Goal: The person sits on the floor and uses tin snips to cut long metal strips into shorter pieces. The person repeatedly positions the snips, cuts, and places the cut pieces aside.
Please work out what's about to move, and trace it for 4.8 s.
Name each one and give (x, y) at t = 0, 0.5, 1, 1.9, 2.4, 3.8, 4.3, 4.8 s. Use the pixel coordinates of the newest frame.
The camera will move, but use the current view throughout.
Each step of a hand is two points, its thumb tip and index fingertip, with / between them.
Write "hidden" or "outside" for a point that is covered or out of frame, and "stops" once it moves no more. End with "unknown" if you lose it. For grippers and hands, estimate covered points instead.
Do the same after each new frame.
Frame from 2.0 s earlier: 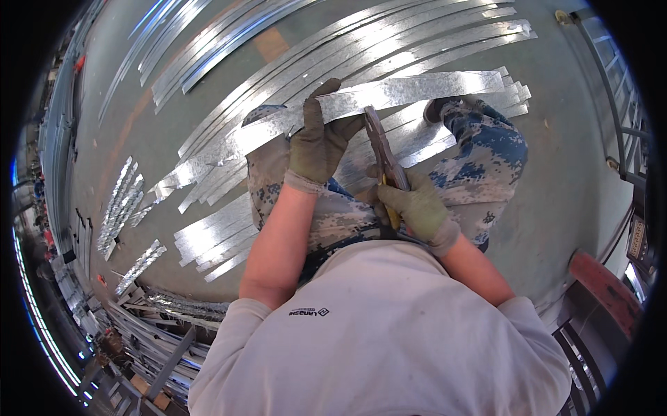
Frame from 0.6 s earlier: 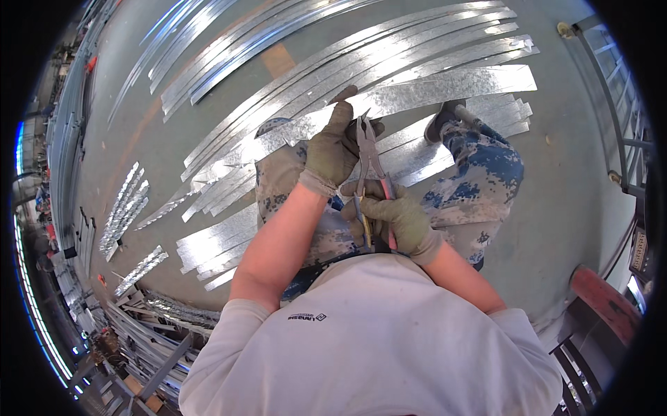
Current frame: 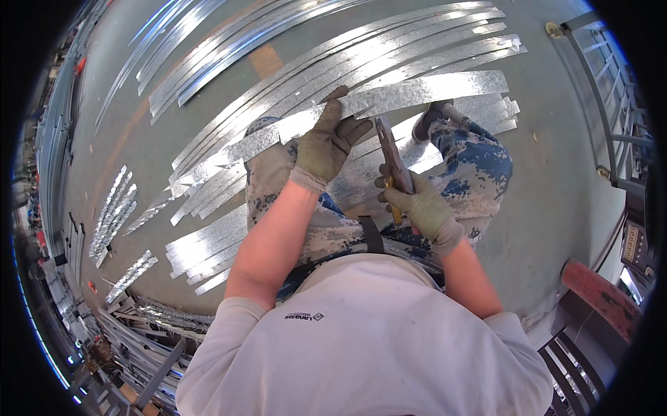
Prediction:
long notched galvanized metal strip: (307, 120) (308, 121) (308, 121) (298, 123) (301, 124) (330, 110) stops
pliers with red and yellow-blue handles: (394, 166) (393, 159) (391, 158) (381, 169) (382, 169) (427, 150) (428, 147) (430, 146)
left hand: (332, 106)/(347, 91) (334, 106)/(348, 90) (334, 106)/(348, 91) (321, 113)/(334, 91) (320, 110)/(335, 91) (316, 108)/(329, 92) (315, 111)/(328, 92) (313, 111)/(323, 90)
right hand: (384, 192)/(380, 176) (384, 183)/(385, 173) (382, 180)/(385, 170) (376, 196)/(362, 183) (379, 191)/(357, 181) (415, 173)/(414, 159) (419, 169)/(420, 161) (420, 170)/(416, 158)

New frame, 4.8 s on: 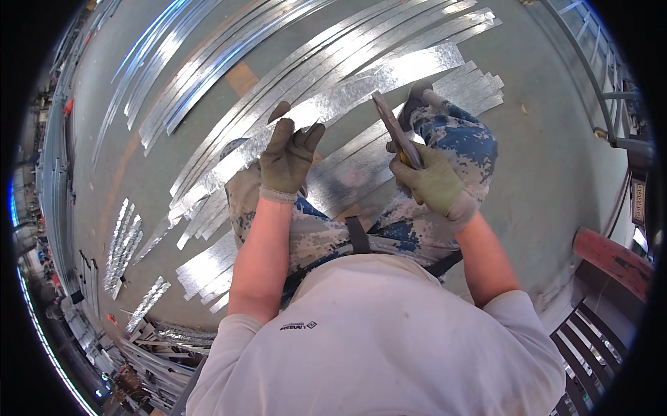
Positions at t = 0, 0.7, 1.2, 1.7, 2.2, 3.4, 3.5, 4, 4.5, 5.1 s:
long notched galvanized metal strip: (297, 118) (285, 127) (302, 123) (299, 120) (301, 124) (298, 131) (299, 129) (288, 134) (289, 145) (288, 145)
pliers with red and yellow-blue handles: (401, 138) (384, 154) (392, 161) (390, 162) (412, 144) (416, 149) (414, 151) (405, 160) (394, 174) (437, 156)
left hand: (278, 126)/(286, 103) (256, 144)/(261, 115) (318, 151)/(344, 124) (337, 90)/(356, 82) (342, 92)/(360, 82) (343, 101)/(361, 88) (341, 102)/(357, 91) (335, 99)/(352, 83) (341, 108)/(357, 92) (334, 112)/(354, 90)
right hand: (393, 165)/(389, 153) (398, 186)/(357, 176) (405, 188)/(365, 177) (392, 189)/(367, 175) (409, 173)/(408, 160) (410, 174)/(403, 164) (408, 175)/(400, 165) (403, 183)/(384, 172) (395, 200)/(376, 189) (429, 183)/(423, 168)

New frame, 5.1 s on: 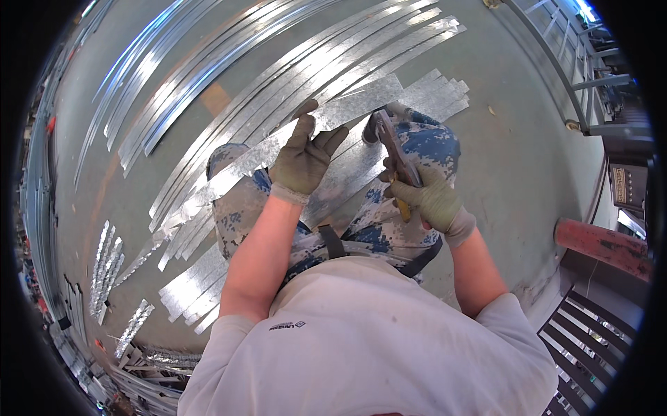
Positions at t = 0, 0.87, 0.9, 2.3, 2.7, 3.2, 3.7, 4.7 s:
long notched galvanized metal strip: (255, 158) (256, 158) (255, 158) (250, 163) (244, 169) (235, 175) (214, 181) (203, 231)
pliers with red and yellow-blue handles: (398, 159) (402, 149) (401, 149) (384, 167) (389, 167) (379, 178) (406, 159) (546, 80)
left hand: (296, 124)/(315, 103) (301, 122)/(316, 104) (300, 122)/(316, 104) (278, 138)/(289, 116) (284, 138)/(295, 113) (269, 143)/(285, 108) (275, 122)/(290, 95) (343, 189)/(386, 171)
right hand: (391, 185)/(385, 173) (396, 172)/(393, 162) (396, 172)/(393, 162) (400, 196)/(357, 184) (403, 187)/(358, 180) (393, 216)/(344, 194) (407, 158)/(387, 125) (571, 98)/(515, 27)

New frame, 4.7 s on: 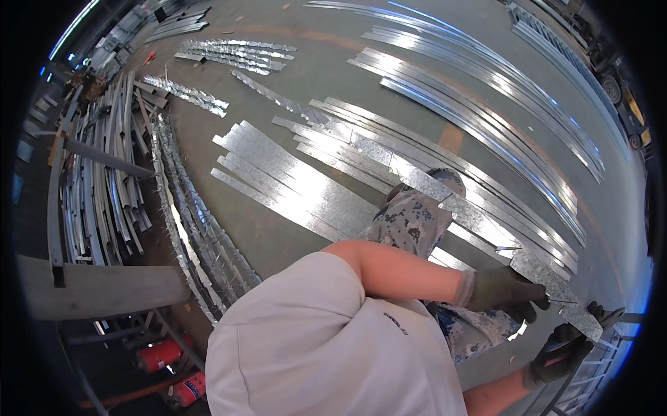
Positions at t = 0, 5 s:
pliers with red and yellow-blue handles: (592, 331) (512, 168)
right hand: (595, 338)/(601, 310) (521, 179)/(514, 178)

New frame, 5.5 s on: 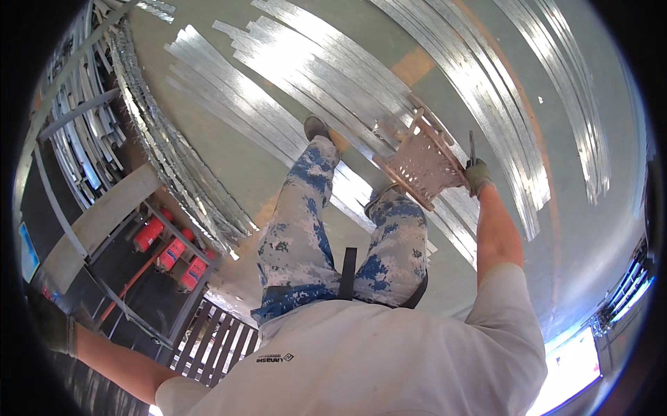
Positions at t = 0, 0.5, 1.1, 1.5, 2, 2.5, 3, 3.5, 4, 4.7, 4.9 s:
long notched galvanized metal strip: hidden hidden (85, 275) (109, 249) (192, 262) (260, 281) (320, 266) (318, 264) (309, 241) (325, 200) (329, 194)
pliers with red and yellow-blue handles: (472, 154) (443, 130) (81, 99) (123, 92) (160, 122) (175, 153) (277, 212) (327, 237) (281, 127) (294, 165) (300, 169)
small wooden folding stool with woven seat: (422, 164) (429, 180) (392, 177) (369, 175) (369, 175) hidden hidden hidden hidden hidden hidden
right hand: (465, 166)/(468, 166) (438, 132)/(441, 116) (81, 114)/(82, 90) (105, 75)/(115, 88) (142, 130)/(139, 127) (162, 163)/(161, 168) (260, 221)/(268, 221) (307, 244)/(313, 245) (261, 132)/(264, 136) (292, 175)/(293, 173) (300, 180)/(300, 178)

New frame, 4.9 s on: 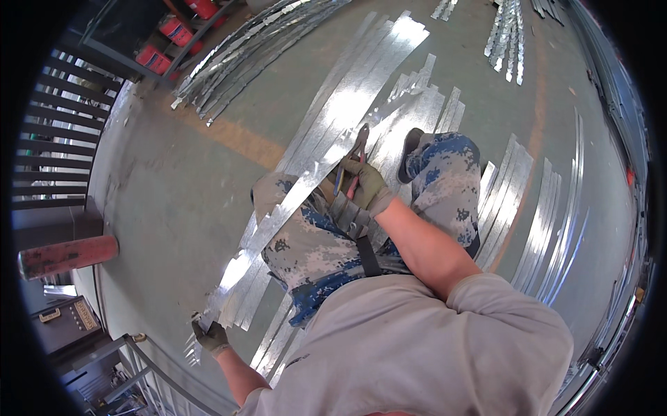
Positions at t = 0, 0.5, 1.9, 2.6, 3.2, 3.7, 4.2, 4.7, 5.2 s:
long notched galvanized metal strip: (292, 200) (295, 201) (230, 259) (272, 196) (253, 246) (261, 244) (281, 201) (278, 209) (250, 215)
pliers with red and yellow-blue handles: (354, 159) (343, 172) (337, 167) (391, 133) (431, 92) (429, 96) (351, 148) (340, 155) (330, 125)
left hand: (190, 321)/(191, 314) (212, 318)/(216, 310) (285, 217)/(268, 194) (215, 268)/(212, 257) (248, 260)/(244, 249) (247, 272)/(248, 262) (224, 305)/(211, 290) (190, 303)/(184, 290) (315, 161)/(310, 141)
right hand: (343, 161)/(342, 162) (329, 183)/(325, 176) (335, 171)/(317, 164) (381, 125)/(378, 116) (430, 72)/(419, 62) (418, 73)/(410, 69) (329, 142)/(334, 139) (316, 156)/(320, 151) (304, 142)/(310, 139)

